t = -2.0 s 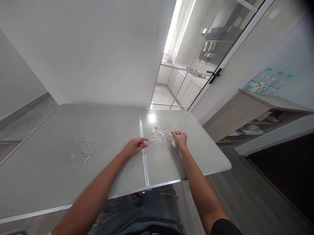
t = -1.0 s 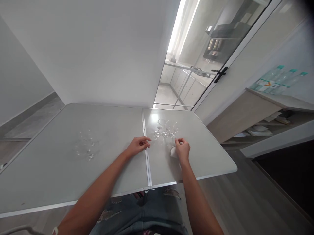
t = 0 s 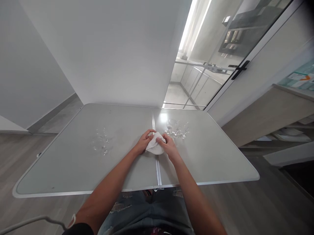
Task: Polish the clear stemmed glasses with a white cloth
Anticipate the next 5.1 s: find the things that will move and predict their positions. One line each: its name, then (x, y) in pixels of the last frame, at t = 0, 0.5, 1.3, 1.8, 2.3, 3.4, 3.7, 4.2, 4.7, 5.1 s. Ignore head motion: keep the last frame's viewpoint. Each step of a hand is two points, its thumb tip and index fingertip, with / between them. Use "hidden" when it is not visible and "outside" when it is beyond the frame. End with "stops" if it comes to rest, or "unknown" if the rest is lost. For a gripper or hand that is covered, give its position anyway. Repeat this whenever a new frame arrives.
white cloth: (155, 145) (157, 140) (170, 157) (175, 167) (176, 161) (152, 136) (152, 134) (151, 132) (151, 132) (154, 136)
clear stemmed glass: (102, 145) (102, 145) (102, 145) (101, 145) (111, 143) (147, 137) stops
left hand: (155, 136)/(157, 133) (156, 138)/(158, 142) (148, 142)/(149, 139) (108, 152)/(90, 149) (117, 148)/(113, 144) (147, 142)/(145, 134) (146, 139)/(145, 133) stops
right hand: (158, 138)/(159, 140) (158, 140)/(156, 137) (167, 143)/(169, 145) (175, 162)/(175, 153) (184, 152)/(180, 149) (157, 141)/(152, 128) (156, 142)/(152, 125) (155, 141)/(153, 123) (157, 141)/(153, 124) (157, 140)/(157, 135)

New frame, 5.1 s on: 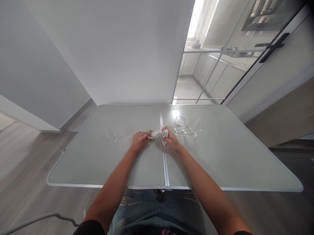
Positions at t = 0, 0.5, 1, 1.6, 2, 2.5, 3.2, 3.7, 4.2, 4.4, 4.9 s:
left hand: (153, 138)/(152, 132) (152, 138)/(151, 132) (152, 138)/(152, 132) (154, 139)/(152, 133) (154, 139)/(153, 133) (155, 139)/(154, 133) (155, 139)/(153, 132) (155, 139)/(153, 131) (158, 145)/(154, 145) stops
right hand: (164, 139)/(164, 134) (163, 139)/(164, 135) (164, 139)/(164, 135) (164, 139)/(164, 135) (163, 139)/(162, 136) (164, 139)/(165, 134) (165, 138)/(165, 137) (165, 137)/(169, 133) (167, 132)/(166, 131) (165, 137)/(167, 139) (166, 129)/(163, 131)

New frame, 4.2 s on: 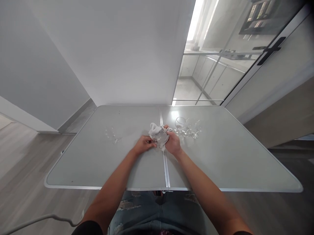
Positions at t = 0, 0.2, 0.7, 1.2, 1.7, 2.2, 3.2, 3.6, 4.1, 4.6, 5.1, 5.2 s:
white cloth: (159, 134) (158, 133) (158, 135) (161, 128) (158, 126) (162, 137) (163, 138) (163, 134) (159, 127) (161, 136) (161, 127) (159, 127)
clear stemmed glass: (158, 137) (158, 138) (159, 139) (155, 131) (157, 134) (159, 135) (160, 137) (158, 132) (159, 136) (158, 135) (153, 130) (154, 131)
left hand: (158, 145)/(154, 145) (159, 147)/(155, 146) (158, 146)/(154, 146) (152, 134)/(150, 139) (152, 141)/(152, 142) (155, 140)/(155, 138) (154, 143)/(154, 142) (152, 137)/(152, 137) (154, 143)/(152, 144) (153, 137)/(152, 138) (149, 132)/(148, 136) (150, 135)/(149, 137)
right hand: (168, 132)/(166, 131) (166, 137)/(168, 139) (166, 130)/(163, 132) (156, 139)/(154, 137) (155, 138)/(153, 137) (166, 126)/(166, 129) (166, 127)/(164, 131) (169, 129)/(167, 130) (158, 136)/(157, 137) (163, 128)/(163, 129) (157, 136)/(155, 135) (155, 138)/(153, 136)

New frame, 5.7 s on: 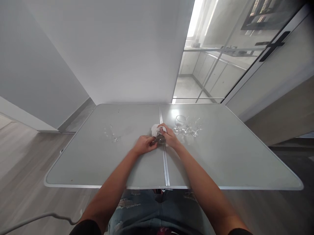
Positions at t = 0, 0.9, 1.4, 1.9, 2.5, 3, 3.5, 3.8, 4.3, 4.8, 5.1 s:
white cloth: (158, 130) (159, 126) (157, 129) (160, 134) (155, 132) (157, 138) (156, 136) (156, 134) (156, 132) (155, 142) (155, 134)
clear stemmed glass: (159, 138) (152, 128) (157, 134) (162, 138) (154, 127) (155, 125) (147, 131) (148, 129) stops
left hand: (155, 143)/(153, 144) (150, 131)/(150, 135) (154, 140)/(151, 144) (158, 143)/(156, 144) (153, 132)/(153, 135) (153, 136)/(154, 138) (147, 131)/(148, 124) (149, 131)/(148, 123) stops
right hand: (161, 129)/(158, 130) (152, 138)/(153, 125) (159, 131)/(155, 124) (164, 124)/(163, 128) (156, 132)/(153, 129) (154, 132)/(154, 130) unknown

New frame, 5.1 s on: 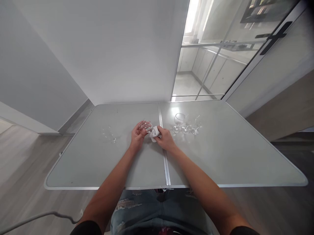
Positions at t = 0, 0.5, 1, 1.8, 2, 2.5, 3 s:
white cloth: (155, 134) (154, 133) (156, 129) (155, 141) (155, 133) (156, 132) (158, 129)
right hand: (153, 136)/(155, 135) (153, 136)/(155, 135) (156, 136)/(154, 132) (153, 135)/(152, 135) (154, 136)/(155, 134) (153, 135)/(154, 132) (157, 128)/(156, 126)

